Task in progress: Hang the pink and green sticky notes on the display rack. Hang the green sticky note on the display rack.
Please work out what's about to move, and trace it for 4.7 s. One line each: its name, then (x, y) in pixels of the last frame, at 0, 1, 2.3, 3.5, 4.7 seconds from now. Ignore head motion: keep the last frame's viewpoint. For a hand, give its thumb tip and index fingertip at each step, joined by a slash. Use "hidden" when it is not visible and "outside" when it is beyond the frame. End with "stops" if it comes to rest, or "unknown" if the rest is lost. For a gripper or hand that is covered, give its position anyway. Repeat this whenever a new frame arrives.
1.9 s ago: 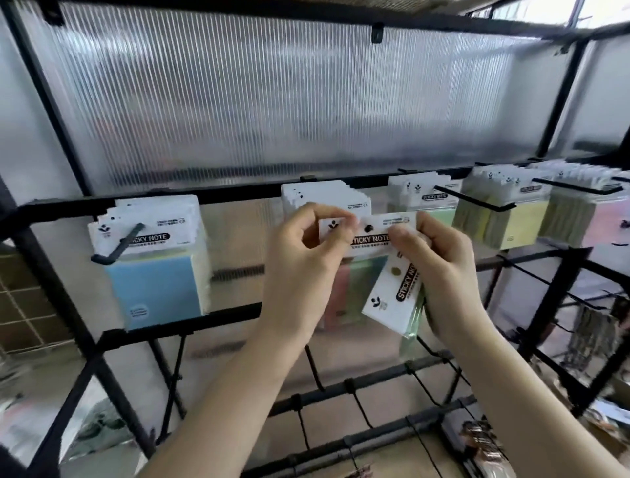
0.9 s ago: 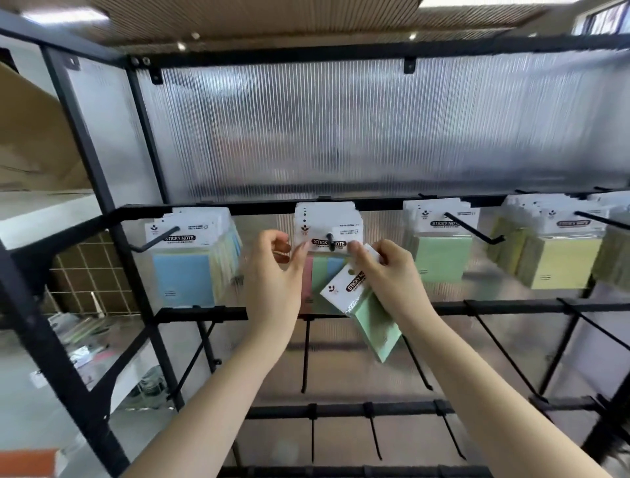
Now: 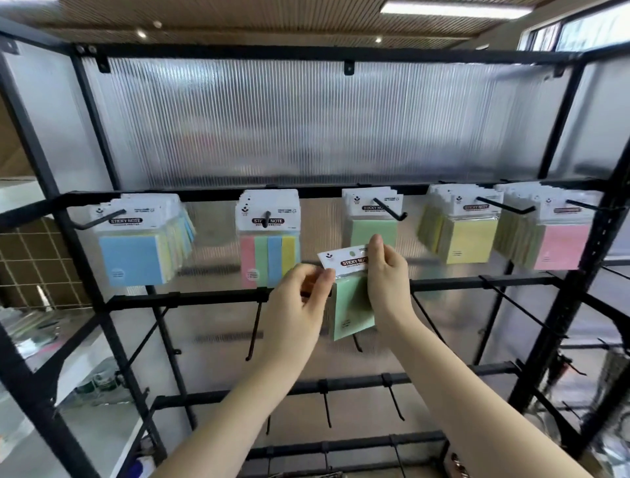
green sticky note pack: (352, 293) (396, 255) (372, 230) stops
left hand: (331, 269)/(330, 281) (388, 219)/(381, 238) (346, 266)/(348, 285) outside outside
right hand: (375, 235)/(365, 263) (413, 214)/(416, 235) (378, 266)/(382, 274) outside outside

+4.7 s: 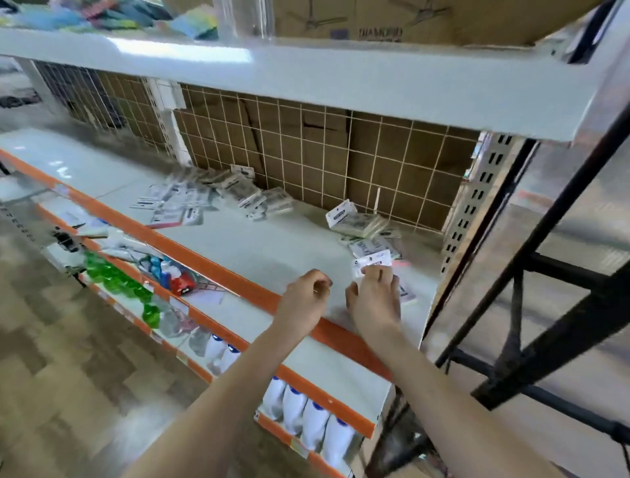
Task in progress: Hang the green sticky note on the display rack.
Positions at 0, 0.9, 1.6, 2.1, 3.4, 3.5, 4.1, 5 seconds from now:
green sticky note pack: (356, 222) (352, 219) (334, 235) (319, 230) (572, 458) outside hidden hidden
green sticky note pack: (379, 274) (384, 277) (385, 293) (376, 289) outside outside hidden hidden
left hand: (321, 286)/(331, 288) (370, 244)/(355, 222) (325, 244)/(329, 239) (316, 231)/(321, 225) (600, 449)/(594, 416) outside unknown
right hand: (356, 285)/(368, 269) (365, 287)/(378, 284) (361, 281)/(372, 271) (404, 281)/(392, 280) outside outside unknown

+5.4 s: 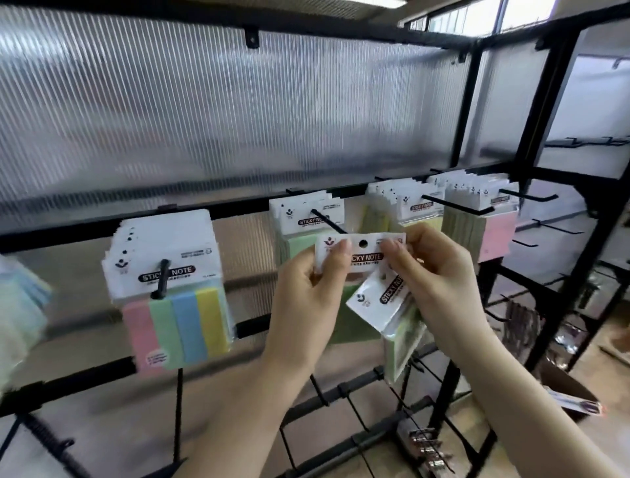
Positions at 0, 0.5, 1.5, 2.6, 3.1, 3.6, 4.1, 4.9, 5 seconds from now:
green sticky note pack: (356, 281) (363, 277) (362, 222) (362, 222) (362, 222) hidden hidden hidden hidden
green sticky note pack: (396, 317) (410, 298) (350, 271) (424, 297) (364, 273) (322, 246) stops
left hand: (358, 234)/(360, 265) (361, 241)/(376, 245) (292, 223)/(290, 229) (348, 253)/(363, 251) (322, 260)/(324, 244) (296, 255)/(296, 240) (285, 282)/(283, 269) outside outside
right hand: (383, 241)/(387, 255) (375, 235)/(382, 248) (325, 213)/(335, 227) (380, 240)/(398, 221) (346, 243)/(360, 211) (322, 235)/(332, 219) (324, 281)/(333, 281) (136, 467)/(146, 476) outside

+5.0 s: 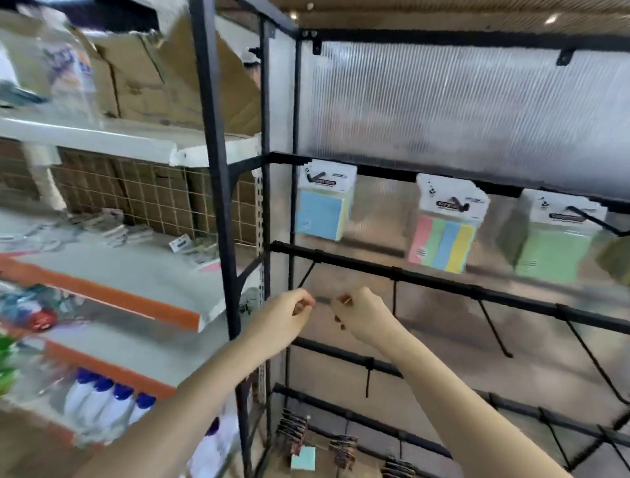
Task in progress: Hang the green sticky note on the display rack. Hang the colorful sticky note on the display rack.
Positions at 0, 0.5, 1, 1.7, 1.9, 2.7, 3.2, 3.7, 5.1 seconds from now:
pink, yellow, green and blue striped sticky note pack: hidden hidden (25, 248) (25, 248) (25, 248) (25, 245) (11, 230) (34, 224) (162, 309)
pink, yellow, green and blue striped sticky note pack: hidden hidden hidden (49, 233) (49, 233) (54, 234) (58, 230) (90, 225) (180, 345)
left hand: (311, 306)/(319, 306) (133, 340)/(146, 337) (70, 296)/(88, 299) (27, 261)/(44, 259) (15, 255)/(29, 246) (21, 252)/(27, 243) outside/(4, 234) (27, 218)/(32, 224) (180, 295)/(178, 292)
right hand: (337, 303)/(335, 314) (137, 319)/(148, 328) (89, 282)/(91, 290) (69, 253)/(71, 259) (54, 244)/(56, 250) (54, 239)/(60, 229) (61, 228)/(72, 225) (99, 218)/(98, 218) (205, 310)/(203, 329)

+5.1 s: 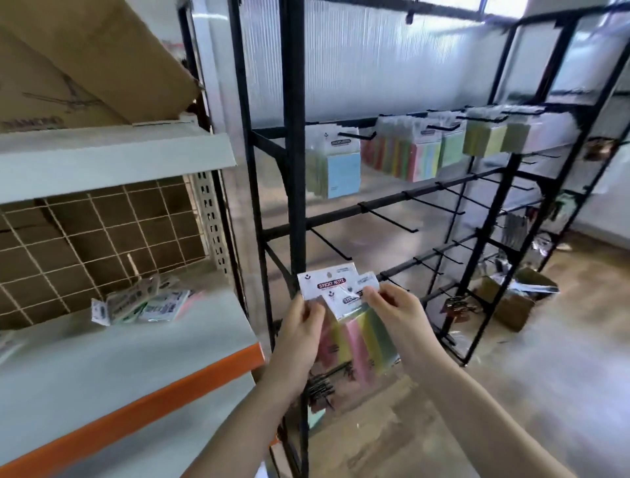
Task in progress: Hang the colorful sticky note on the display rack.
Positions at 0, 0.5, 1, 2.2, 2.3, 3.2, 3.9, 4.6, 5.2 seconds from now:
pink, yellow, green and blue striped sticky note pack: (330, 315) (423, 235) (459, 166) (453, 144) (449, 147) (431, 150) (446, 121) stops
pink, yellow, green and blue striped sticky note pack: (362, 330) (458, 257) (480, 193) (469, 164) (468, 165) (449, 175) (477, 153) (459, 149) (446, 154)
left hand: (320, 297)/(330, 291) (416, 217)/(421, 221) (462, 151)/(463, 157) (453, 126)/(449, 131) (446, 130)/(436, 131) (425, 138)/(418, 132) (475, 128)/(460, 137) (454, 124)/(443, 142) (439, 141)/(417, 136)
right hand: (364, 286)/(364, 306) (440, 212)/(431, 223) (472, 158)/(465, 169) (456, 129)/(444, 146) (455, 131)/(444, 144) (439, 138)/(436, 158) (479, 124)/(474, 130) (456, 122)/(465, 121) (454, 131)/(453, 122)

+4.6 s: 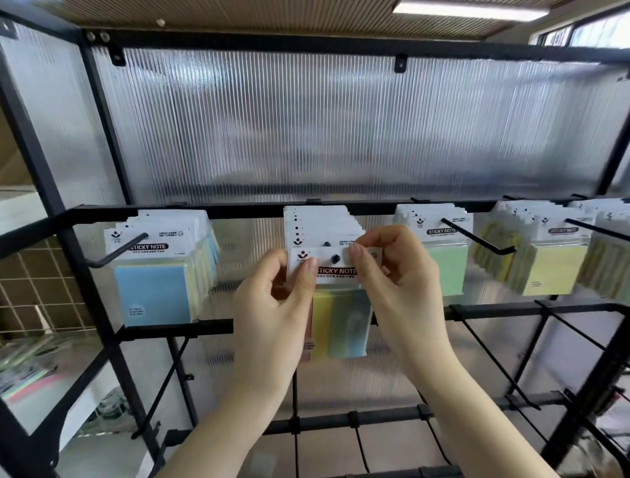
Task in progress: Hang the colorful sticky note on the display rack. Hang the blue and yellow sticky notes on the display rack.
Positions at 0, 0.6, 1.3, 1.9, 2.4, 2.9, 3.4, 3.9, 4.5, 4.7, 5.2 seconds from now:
pink, yellow, green and blue striped sticky note pack: (334, 305) (330, 301) (328, 288) (334, 290) (334, 290) hidden hidden hidden hidden hidden hidden
left hand: (318, 255)/(309, 281) (309, 275)/(284, 255) (309, 270)/(290, 260) (236, 392)/(242, 389) outside outside outside outside outside outside outside
right hand: (350, 246)/(356, 250) (352, 261)/(368, 240) (331, 272)/(357, 252) (324, 366)/(323, 376) outside outside outside outside outside outside outside

